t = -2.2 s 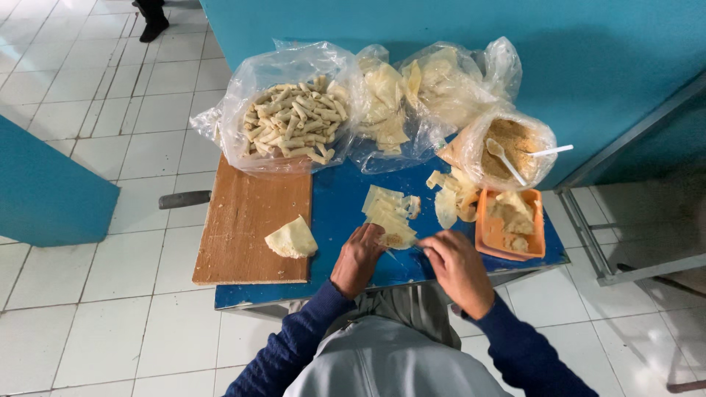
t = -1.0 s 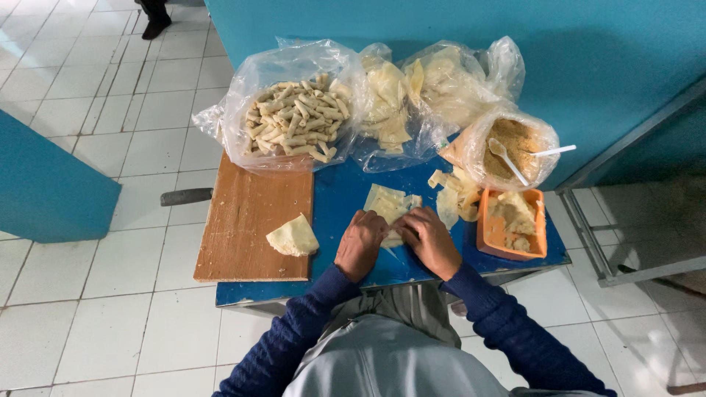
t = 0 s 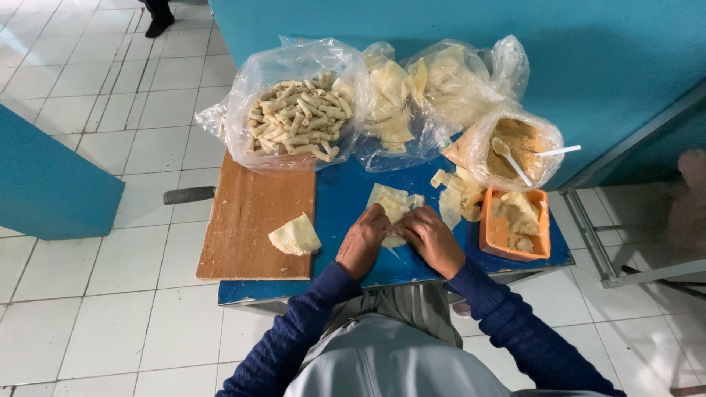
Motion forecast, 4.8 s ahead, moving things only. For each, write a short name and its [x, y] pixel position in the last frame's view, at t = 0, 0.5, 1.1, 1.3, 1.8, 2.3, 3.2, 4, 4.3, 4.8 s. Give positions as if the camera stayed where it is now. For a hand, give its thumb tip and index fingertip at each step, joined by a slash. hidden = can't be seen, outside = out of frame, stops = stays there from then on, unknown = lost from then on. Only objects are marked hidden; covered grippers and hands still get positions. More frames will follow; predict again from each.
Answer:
white plastic spoon: [512, 161] [512, 161] [512, 161] [512, 161] [510, 161] [509, 161] [512, 180] [500, 183] [415, 221] [405, 231]
thin pastry wrapper: [394, 237] [390, 234] [388, 216] [391, 190] hidden hidden hidden hidden hidden hidden
left hand: [390, 231]/[390, 230] [381, 249]/[384, 234] [393, 260]/[397, 240] [393, 259]/[399, 239] [393, 261]/[401, 243] [380, 241]/[366, 221] [378, 247]/[365, 241] [378, 243]/[378, 238] [375, 243]/[367, 230] [377, 245]/[370, 229]
right hand: [401, 232]/[398, 225] [408, 239]/[394, 220] [397, 221]/[379, 193] [387, 188]/[380, 157] [482, 123]/[478, 118] [517, 181]/[527, 168] [526, 186]/[527, 186] [519, 192]/[510, 185] [439, 224]/[434, 220] [430, 232]/[423, 225]

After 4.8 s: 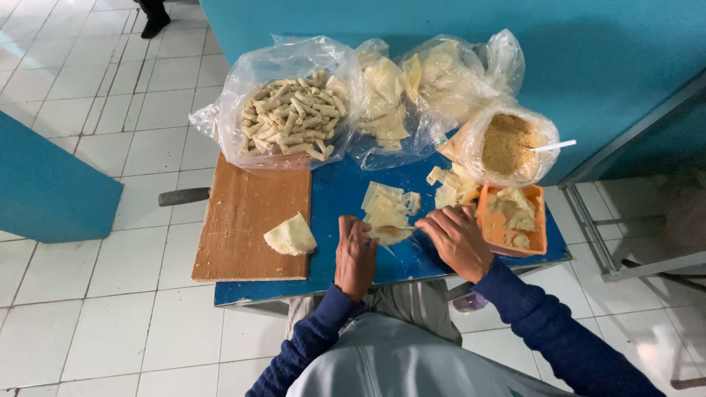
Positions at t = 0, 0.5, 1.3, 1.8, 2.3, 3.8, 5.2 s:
white plastic spoon: [403, 228] [436, 197] [508, 158] [508, 158] [508, 158] [508, 158] hidden
left hand: [375, 243]/[368, 227] [372, 236]/[368, 222] [387, 248]/[382, 226] [391, 252]/[386, 228] [382, 224]/[383, 223] [380, 243]/[383, 227] [387, 251]/[395, 231]
right hand: [427, 229]/[421, 222] [463, 207]/[463, 202] [416, 233]/[418, 223] [409, 239]/[403, 231] [399, 221]/[398, 215] [400, 232]/[394, 218] [438, 97]/[433, 104]

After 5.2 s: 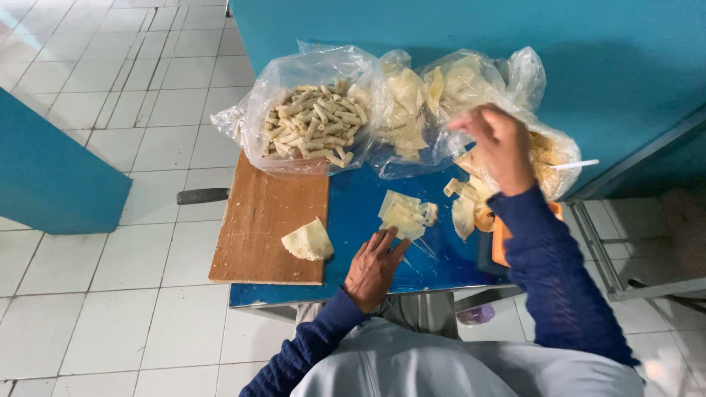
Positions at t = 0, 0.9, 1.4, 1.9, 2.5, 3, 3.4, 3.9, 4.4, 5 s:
white plastic spoon: hidden [527, 174] [525, 174] [517, 180] [425, 224] [417, 231] [433, 221] [533, 188] stops
left hand: [397, 260]/[406, 240] [394, 259]/[404, 241] [393, 258]/[402, 240] [393, 258]/[402, 240] [384, 233]/[376, 224] [383, 233]/[383, 224] [389, 229]/[390, 223] [396, 233]/[396, 224] [400, 242]/[398, 225] [401, 240]/[398, 223]
right hand: [458, 110]/[452, 117] [538, 196]/[538, 172] [535, 189]/[536, 179] [530, 192]/[531, 184] [444, 234]/[438, 225] [439, 244]/[430, 230] [454, 232]/[447, 220] [459, 225]/[449, 216] [422, 229]/[423, 224] [409, 226]/[411, 223]

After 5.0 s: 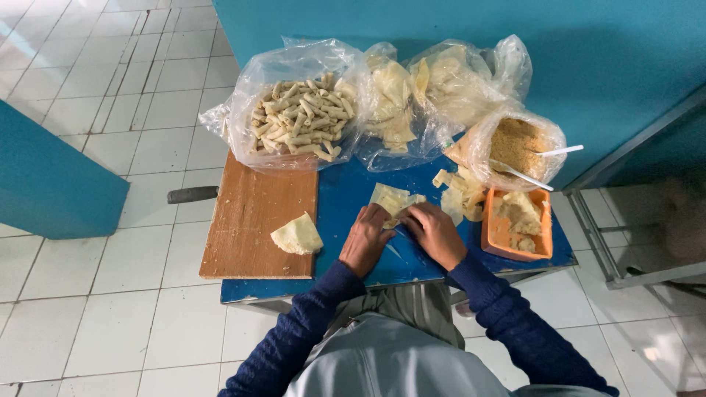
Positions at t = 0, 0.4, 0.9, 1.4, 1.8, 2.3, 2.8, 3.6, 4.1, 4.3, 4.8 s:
thin pastry wrapper: [394, 217] [391, 211] [393, 215] [390, 215] [390, 213] [388, 214] [388, 215] [390, 202] [395, 191] [397, 184] hidden
left hand: [394, 233]/[391, 216] [390, 208]/[388, 206] [391, 212]/[391, 212] [387, 212]/[389, 211] [387, 208]/[389, 204] [387, 213]/[387, 212] [382, 215]/[386, 209] [374, 235]/[382, 212] [378, 234]/[385, 215] [381, 229]/[386, 213] [381, 202]/[370, 192]
right hand: [403, 219]/[404, 216] [398, 210]/[397, 204] [403, 221]/[394, 213] [395, 220]/[395, 212] [392, 215]/[391, 210] [393, 218]/[392, 208] [395, 217]/[392, 208] [405, 200]/[379, 181] [395, 187]/[388, 164] [392, 172]/[384, 155] [447, 128]/[436, 113]

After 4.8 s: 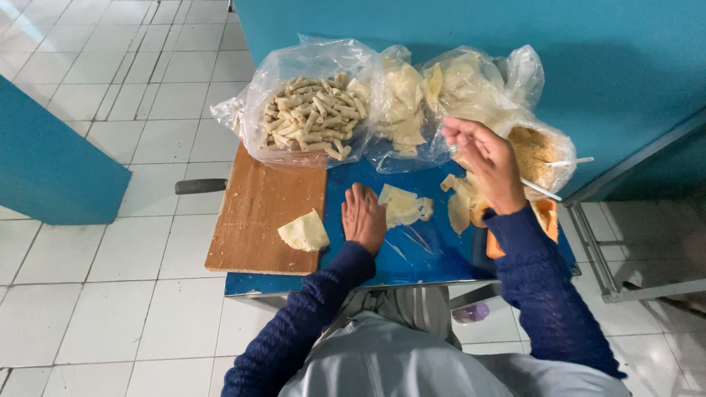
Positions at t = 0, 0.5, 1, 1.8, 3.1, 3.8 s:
white plastic spoon: [533, 185] [520, 182] [526, 179] [524, 183] [431, 221] [524, 173]
thin pastry wrapper: [399, 206] [399, 206] [425, 213] [382, 234] stops
left hand: [386, 204]/[375, 194] [379, 206]/[385, 190] [417, 206]/[409, 203] [362, 238]/[358, 221] [366, 249]/[366, 230] [374, 259]/[374, 237]
right hand: [458, 134]/[446, 119] [533, 186]/[540, 183] [535, 190]/[538, 184] [540, 194]/[539, 188] [453, 236]/[450, 227] [411, 254]/[410, 244]

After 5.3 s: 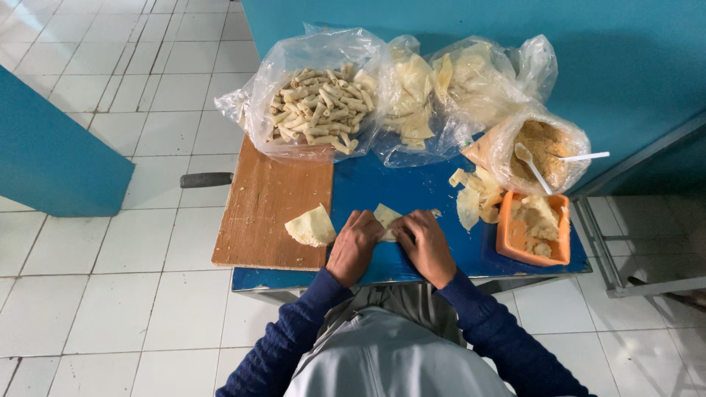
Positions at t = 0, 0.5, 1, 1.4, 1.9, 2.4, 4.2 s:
left hand: [376, 236]/[379, 235] [384, 240]/[382, 236] [380, 231]/[381, 229] [381, 231]/[381, 226] [379, 240]/[378, 226] [383, 255]/[386, 234] unknown
right hand: [396, 232]/[398, 228] [391, 240]/[391, 234] [393, 230]/[392, 225] [393, 233]/[391, 226] [402, 236]/[393, 220] [400, 216]/[382, 192] [534, 175]/[537, 168]

